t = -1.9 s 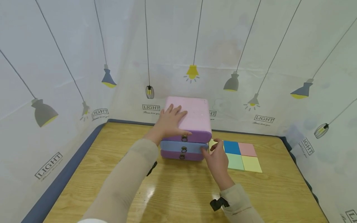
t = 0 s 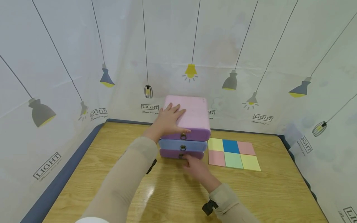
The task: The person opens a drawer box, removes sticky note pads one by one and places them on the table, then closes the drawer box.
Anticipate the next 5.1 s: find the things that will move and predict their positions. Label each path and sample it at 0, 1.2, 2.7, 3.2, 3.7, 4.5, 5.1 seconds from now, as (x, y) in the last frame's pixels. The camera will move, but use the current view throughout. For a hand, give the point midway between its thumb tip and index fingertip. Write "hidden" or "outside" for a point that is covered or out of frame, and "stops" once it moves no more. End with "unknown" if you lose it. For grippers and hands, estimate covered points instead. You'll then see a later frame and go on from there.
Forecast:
purple plastic drawer: (181, 155) (182, 156) (182, 158) (181, 161) (181, 165) (181, 170) (181, 173)
right hand: (183, 159) (183, 166) (191, 158) (190, 162) (189, 172) (190, 182) (188, 187)

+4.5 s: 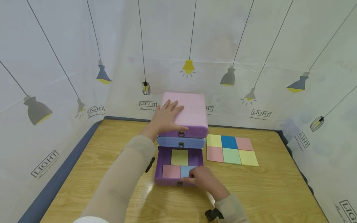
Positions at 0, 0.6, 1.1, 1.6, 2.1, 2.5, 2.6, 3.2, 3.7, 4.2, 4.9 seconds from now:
yellow sticky note pad: (180, 157) (180, 157) (180, 157) (180, 157) (180, 157) (178, 161) (178, 161) (177, 161) (177, 162) (178, 165) (182, 167)
right hand: (188, 178) (187, 183) (185, 184) (186, 172) (187, 163) (186, 162) (186, 162) (185, 161) (187, 161) (186, 163) (187, 168)

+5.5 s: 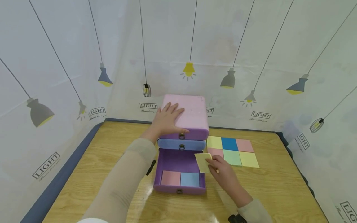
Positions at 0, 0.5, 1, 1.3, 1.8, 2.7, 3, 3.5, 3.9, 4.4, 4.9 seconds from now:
yellow sticky note pad: (204, 162) (213, 163) (216, 172) (215, 174) (217, 173) (216, 171) stops
right hand: (206, 161) (215, 164) (218, 168) (216, 171) (216, 172) (216, 170) (216, 170) (216, 170) (216, 169) (204, 165) (188, 170)

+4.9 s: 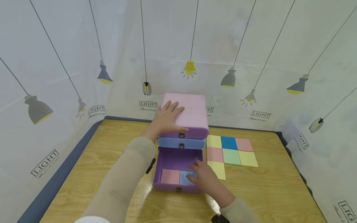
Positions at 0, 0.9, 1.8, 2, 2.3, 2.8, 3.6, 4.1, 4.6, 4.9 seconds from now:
light blue sticky note pad: (188, 178) (184, 177) (186, 176) (187, 177) (188, 177) (190, 177) (197, 171) (216, 170) (230, 172) (234, 175)
right hand: (187, 168) (176, 172) (179, 169) (180, 169) (183, 168) (190, 171) (203, 165) (220, 163) (233, 164) (236, 166)

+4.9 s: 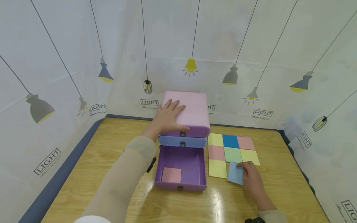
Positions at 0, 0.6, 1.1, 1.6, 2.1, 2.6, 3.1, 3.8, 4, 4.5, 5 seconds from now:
right hand: (238, 164) (232, 169) (234, 174) (232, 173) (232, 172) (228, 169) (215, 165) (194, 168) (187, 169) (178, 172) (176, 174)

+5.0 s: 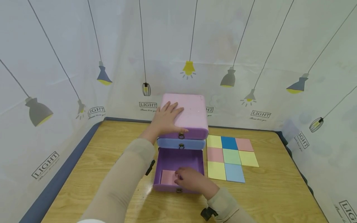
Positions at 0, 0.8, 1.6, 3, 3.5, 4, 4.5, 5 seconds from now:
pink sticky note pad: (170, 178) (169, 179) (168, 180) (208, 169) (224, 178) (241, 178) (253, 178) (255, 177)
right hand: (175, 176) (174, 176) (175, 179) (211, 165) (226, 172) (243, 171) (257, 169) (256, 170)

